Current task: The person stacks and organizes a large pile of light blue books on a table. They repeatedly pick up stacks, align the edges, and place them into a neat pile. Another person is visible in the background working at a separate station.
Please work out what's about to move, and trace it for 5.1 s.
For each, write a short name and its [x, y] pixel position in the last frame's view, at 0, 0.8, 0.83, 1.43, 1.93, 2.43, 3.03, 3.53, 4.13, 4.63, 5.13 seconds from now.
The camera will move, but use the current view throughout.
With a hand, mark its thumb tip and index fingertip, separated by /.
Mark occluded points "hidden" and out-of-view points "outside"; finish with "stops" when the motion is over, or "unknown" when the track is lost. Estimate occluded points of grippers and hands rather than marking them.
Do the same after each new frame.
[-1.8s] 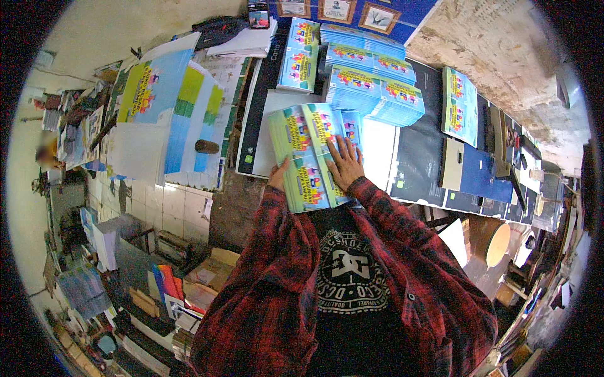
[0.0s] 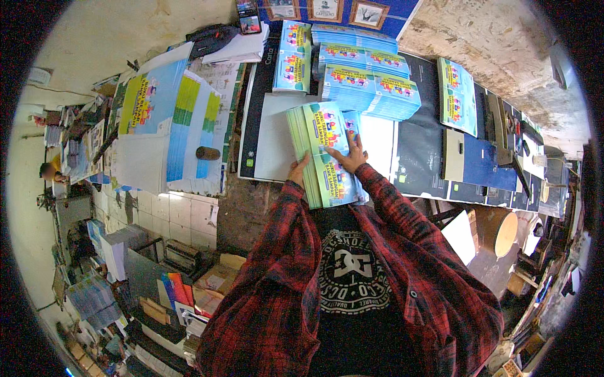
stack of light blue booklets with yellow-green covers: [325, 155] [326, 153] [326, 153] [330, 153] [321, 156] [334, 152] [323, 155] [324, 154] [338, 149] [321, 156] [334, 148]
left hand: [305, 154]/[313, 154] [307, 153]/[313, 154] [305, 153]/[313, 154] [325, 154]/[325, 150] [292, 156]/[298, 156] [321, 150]/[322, 152] [306, 156]/[309, 152] [288, 153]/[293, 154] [331, 145]/[328, 144] [288, 156]/[293, 153] [318, 139]/[321, 143]
right hand: [328, 154]/[350, 131] [335, 153]/[352, 134] [335, 153]/[352, 134] [338, 153]/[350, 135] [341, 155]/[352, 136] [343, 149]/[346, 140] [341, 154]/[349, 134] [341, 152]/[354, 134] [342, 151]/[361, 127] [344, 155]/[355, 133] [344, 149]/[357, 134]

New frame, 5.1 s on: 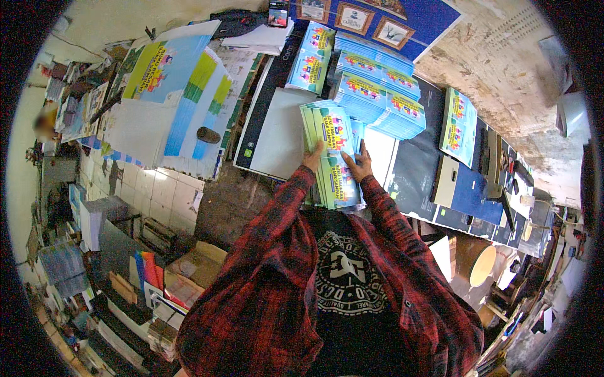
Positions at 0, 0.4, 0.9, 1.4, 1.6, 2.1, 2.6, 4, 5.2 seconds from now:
left hand: [319, 142]/[320, 147] [287, 150]/[289, 150] [324, 149]/[322, 149] [276, 151]/[277, 146] [287, 146]/[290, 143] [303, 152]/[300, 154] [325, 167]/[302, 156] [320, 172]/[329, 140] [305, 154]/[312, 141]
right hand: [343, 157]/[358, 145] [345, 158]/[359, 144] [341, 155]/[349, 141] [334, 160]/[349, 137] [337, 158]/[337, 146] [334, 162]/[352, 136] [355, 155]/[369, 150] [347, 184]/[354, 142] [365, 175]/[368, 153]

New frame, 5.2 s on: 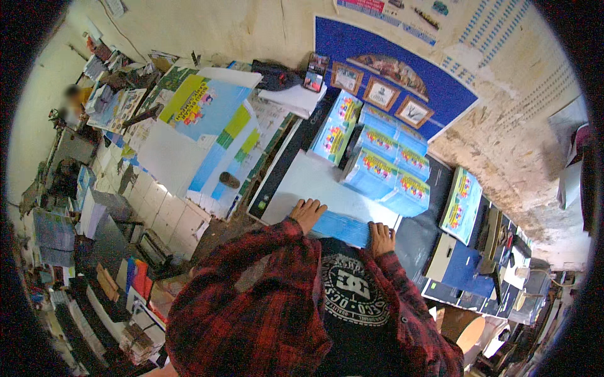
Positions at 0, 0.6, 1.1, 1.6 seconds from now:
left hand: [312, 218]/[321, 207] [292, 189]/[305, 195] [306, 192]/[305, 188] [305, 225]/[319, 204]
right hand: [364, 245]/[371, 225] [395, 226]/[377, 222] [382, 221]/[378, 219] [365, 249]/[373, 221]

